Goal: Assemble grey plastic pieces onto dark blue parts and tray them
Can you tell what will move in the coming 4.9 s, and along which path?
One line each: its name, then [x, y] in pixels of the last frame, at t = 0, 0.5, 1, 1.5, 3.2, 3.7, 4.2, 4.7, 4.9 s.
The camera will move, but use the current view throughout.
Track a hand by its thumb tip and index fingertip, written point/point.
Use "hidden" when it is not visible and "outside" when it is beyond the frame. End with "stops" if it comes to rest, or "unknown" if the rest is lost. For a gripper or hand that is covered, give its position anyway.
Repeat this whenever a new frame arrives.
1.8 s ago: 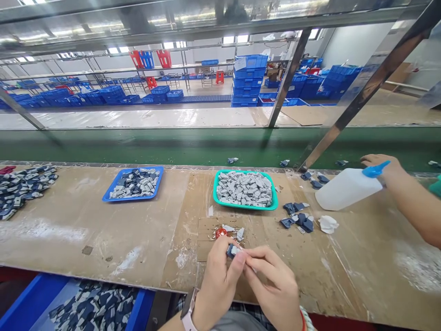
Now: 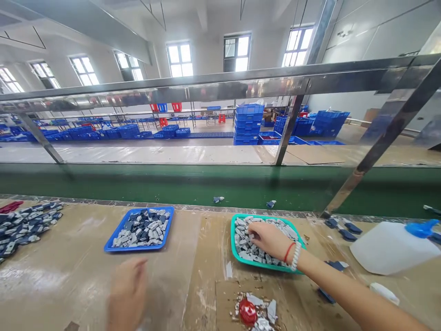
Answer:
dark blue plastic part: [218, 200] [215, 199] [181, 286] outside hidden hidden hidden hidden hidden
grey plastic piece: hidden [287, 310] outside outside hidden hidden hidden hidden hidden
dark blue plastic part: [271, 204] [271, 204] [271, 204] [271, 204] [271, 204] [271, 204] [271, 204] [215, 190] [218, 203]
grey plastic piece: hidden hidden hidden hidden hidden hidden hidden [286, 248] [311, 273]
left hand: [167, 247]/[173, 242] [222, 195]/[217, 191] [192, 281]/[189, 278] outside unknown
right hand: [255, 237]/[249, 236] [300, 316]/[290, 314] outside outside [266, 259]/[262, 257] [247, 245]/[249, 241] [251, 245]/[245, 236] [289, 245]/[274, 232] [316, 282]/[300, 271]

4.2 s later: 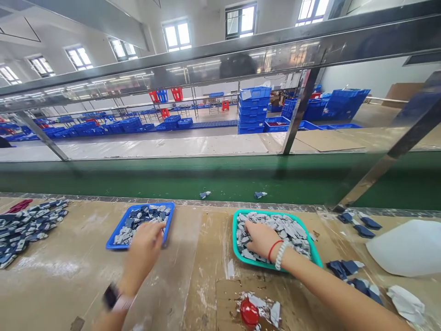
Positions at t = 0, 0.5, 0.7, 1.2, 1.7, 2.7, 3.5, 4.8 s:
dark blue plastic part: [205, 195] [199, 190] [192, 200] outside outside outside outside hidden
grey plastic piece: hidden [293, 255] [321, 283] [318, 319] outside outside outside hidden
right hand: [254, 244]/[247, 234] [296, 253]/[278, 235] [327, 296]/[308, 279] [326, 325]/[315, 312] outside outside outside [248, 243]/[243, 243]

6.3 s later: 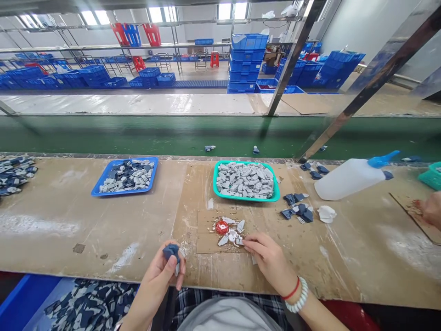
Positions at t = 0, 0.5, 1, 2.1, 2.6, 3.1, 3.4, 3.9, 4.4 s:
dark blue plastic part: [172, 255] [212, 240] [239, 239] hidden hidden hidden hidden hidden hidden
grey plastic piece: [239, 241] [249, 238] [249, 240] hidden hidden hidden hidden hidden hidden
dark blue plastic part: [209, 147] [209, 147] [209, 147] [209, 147] [173, 144] [163, 144] [153, 145] [184, 237] [231, 241]
grey plastic piece: hidden hidden hidden hidden [235, 179] [233, 230] [232, 235] [240, 233] [243, 243]
left hand: [176, 253]/[179, 249] [213, 241]/[218, 242] [251, 247]/[249, 239] unknown
right hand: [250, 245]/[242, 245] [252, 243]/[249, 238] [260, 246]/[254, 242] [232, 192]/[229, 192] [238, 183]/[232, 184] [237, 236]/[234, 237] [232, 242]/[230, 244] [245, 238]/[242, 237] [254, 256]/[247, 251]

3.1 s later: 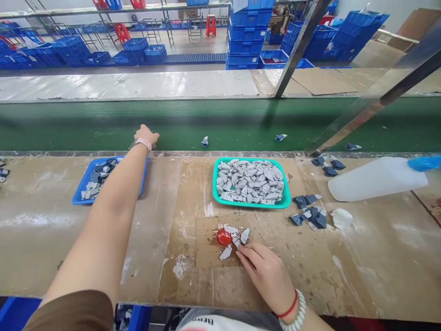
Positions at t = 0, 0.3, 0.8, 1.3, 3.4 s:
dark blue plastic part: [145, 144] [125, 151] [176, 271] [237, 270] hidden
grey plastic piece: [237, 244] [235, 251] [246, 256] [256, 293] hidden
right hand: [242, 253]/[238, 251] [236, 260]/[234, 260] [254, 266]/[248, 258] [270, 308]/[263, 311] [248, 257]/[240, 255]

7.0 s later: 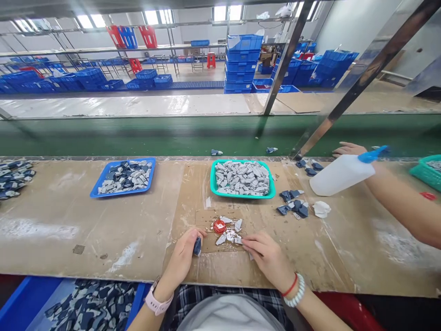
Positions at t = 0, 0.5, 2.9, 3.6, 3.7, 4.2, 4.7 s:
white squeeze bottle with blue nozzle: [342, 174] [342, 174] [342, 174] [349, 166] [375, 168] [298, 287] [281, 279]
dark blue plastic part: [198, 246] [199, 235] hidden hidden hidden hidden hidden
grey plastic piece: [238, 240] [242, 225] hidden hidden hidden hidden hidden
dark blue plastic part: [216, 152] [216, 152] [225, 150] [276, 180] [277, 187] stops
left hand: [196, 229]/[201, 247] [204, 231]/[206, 236] [233, 148]/[231, 146] [298, 185]/[293, 179] [285, 182]/[280, 181] [249, 276]/[260, 290] [246, 263]/[260, 287]
right hand: [246, 244]/[239, 245] [249, 228]/[243, 227] [331, 216]/[337, 203] [338, 160]/[372, 159] [360, 166]/[407, 161] [273, 274]/[255, 241] [253, 257]/[242, 253]

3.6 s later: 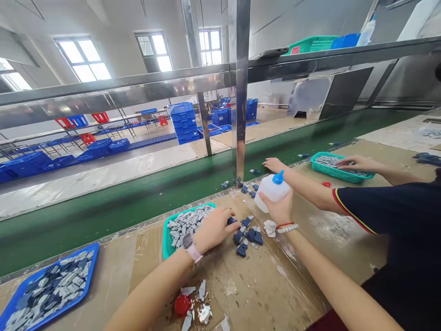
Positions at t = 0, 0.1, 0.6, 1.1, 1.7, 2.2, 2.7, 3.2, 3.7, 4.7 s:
white squeeze bottle with blue nozzle: [272, 191] [281, 192] outside outside outside outside [269, 285] [246, 196] [250, 194] [250, 194]
dark blue plastic part: [225, 185] [225, 185] [225, 185] [225, 185] [225, 185] [225, 185] [225, 185] [178, 203] [174, 205] outside
left hand: [239, 227]/[236, 221] [221, 234]/[221, 231] outside outside outside outside outside [179, 207]/[179, 201] [175, 210]/[176, 205] outside
right hand: [260, 192]/[281, 182] [267, 197]/[292, 182] outside/[218, 320] outside outside outside [265, 305]/[249, 240] [240, 197]/[249, 180] [245, 201]/[261, 183] [213, 263]/[213, 267]

